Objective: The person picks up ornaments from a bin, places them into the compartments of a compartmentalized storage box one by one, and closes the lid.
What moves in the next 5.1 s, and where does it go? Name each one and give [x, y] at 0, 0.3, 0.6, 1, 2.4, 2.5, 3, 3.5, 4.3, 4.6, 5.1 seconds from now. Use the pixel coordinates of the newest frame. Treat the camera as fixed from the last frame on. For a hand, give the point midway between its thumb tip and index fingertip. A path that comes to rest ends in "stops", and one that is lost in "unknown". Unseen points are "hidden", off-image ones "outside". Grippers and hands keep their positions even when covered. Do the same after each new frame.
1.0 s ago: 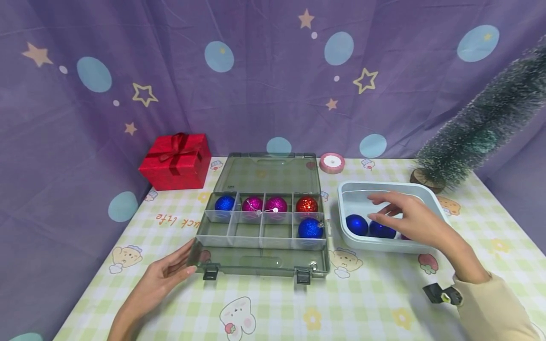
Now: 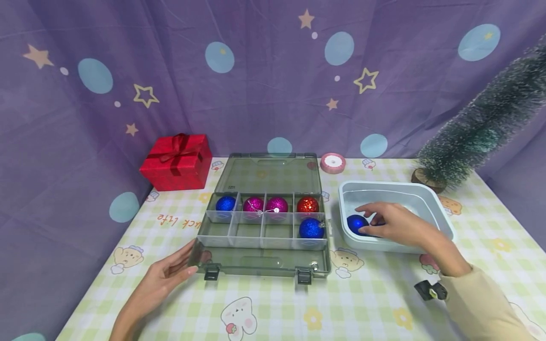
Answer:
matte blue ball ornament: [357, 224] [357, 224] [357, 223] [357, 223] [352, 199] [348, 201] [322, 202] [301, 207] [284, 216] [275, 228] [275, 228]
right hand: [351, 221] [350, 223] [349, 224] [349, 223] [350, 198] [346, 198] [320, 201] [297, 205] [280, 214] [281, 216] [312, 211]

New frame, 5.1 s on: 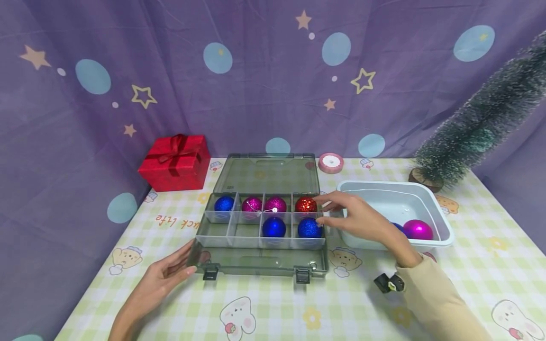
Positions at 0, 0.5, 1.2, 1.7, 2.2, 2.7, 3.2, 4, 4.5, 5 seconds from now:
shiny blue ball ornament: [397, 228] [397, 228] [397, 228] [385, 230] [376, 228] [370, 221] [363, 210] [344, 203] [323, 205] [302, 209]
right hand: [310, 211] [353, 208] [387, 217] [384, 225] [370, 228] [365, 219] [360, 210] [343, 200] [319, 204] [298, 207]

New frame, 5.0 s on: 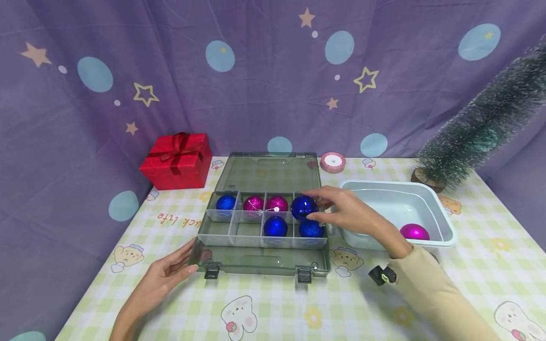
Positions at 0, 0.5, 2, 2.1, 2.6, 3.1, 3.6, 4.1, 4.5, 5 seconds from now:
shiny blue ball ornament: [304, 208] [284, 212] [255, 216] [254, 218] [250, 227] stops
right hand: [300, 206] [280, 209] [249, 214] [249, 215] [258, 213] [301, 205] [348, 204] [385, 211] [401, 216] [408, 218]

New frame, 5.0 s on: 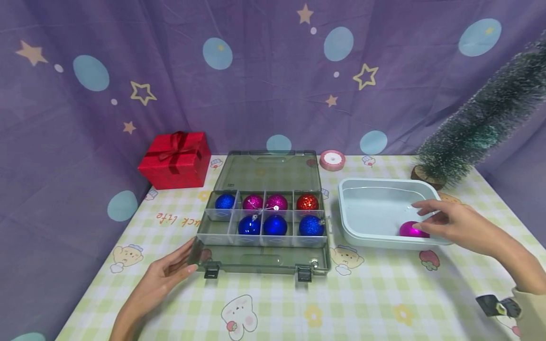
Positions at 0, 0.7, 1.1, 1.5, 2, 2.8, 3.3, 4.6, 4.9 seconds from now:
matte magenta ball ornament: [414, 230] [406, 230] [401, 229] [396, 227] [382, 214] [365, 203] [343, 198] [280, 200] [268, 202]
right hand: [407, 216] [403, 226] [396, 230] [389, 226] [377, 212] [360, 200] [339, 196] [271, 199] [259, 200]

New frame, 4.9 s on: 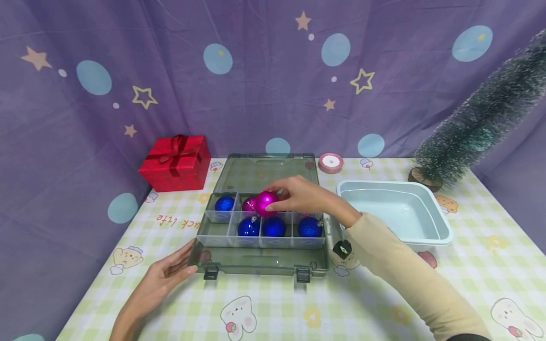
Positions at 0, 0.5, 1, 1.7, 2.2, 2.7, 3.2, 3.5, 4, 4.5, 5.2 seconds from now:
matte magenta ball ornament: [267, 204] [246, 209] [230, 211] [216, 218] [212, 221] [217, 226] stops
left hand: [190, 252] [190, 252] [190, 253] [189, 252] [190, 252] [190, 252] [189, 249] [189, 226] [194, 168] [199, 162] [202, 165]
right hand: [258, 202] [238, 206] [221, 208] [206, 215] [202, 218] [219, 204] [274, 174] [298, 161] [311, 159] [304, 156] [301, 158]

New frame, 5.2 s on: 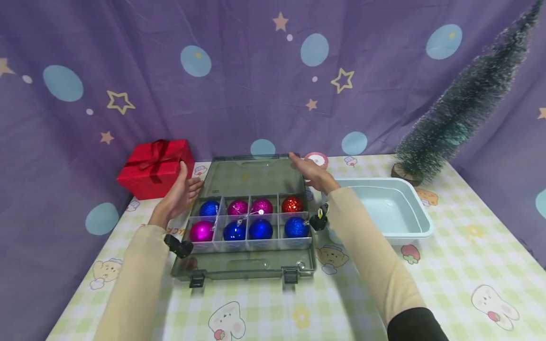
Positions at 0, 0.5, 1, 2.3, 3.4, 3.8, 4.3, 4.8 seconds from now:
translucent gray storage box lid: [254, 176] [254, 175] [252, 164] [242, 180] [246, 223] [245, 231] stops
left hand: [185, 170] [183, 168] [176, 163] [157, 187] [167, 243] [173, 252] stops
right hand: [285, 158] [289, 155] [295, 146] [309, 182] [305, 240] [303, 251] stops

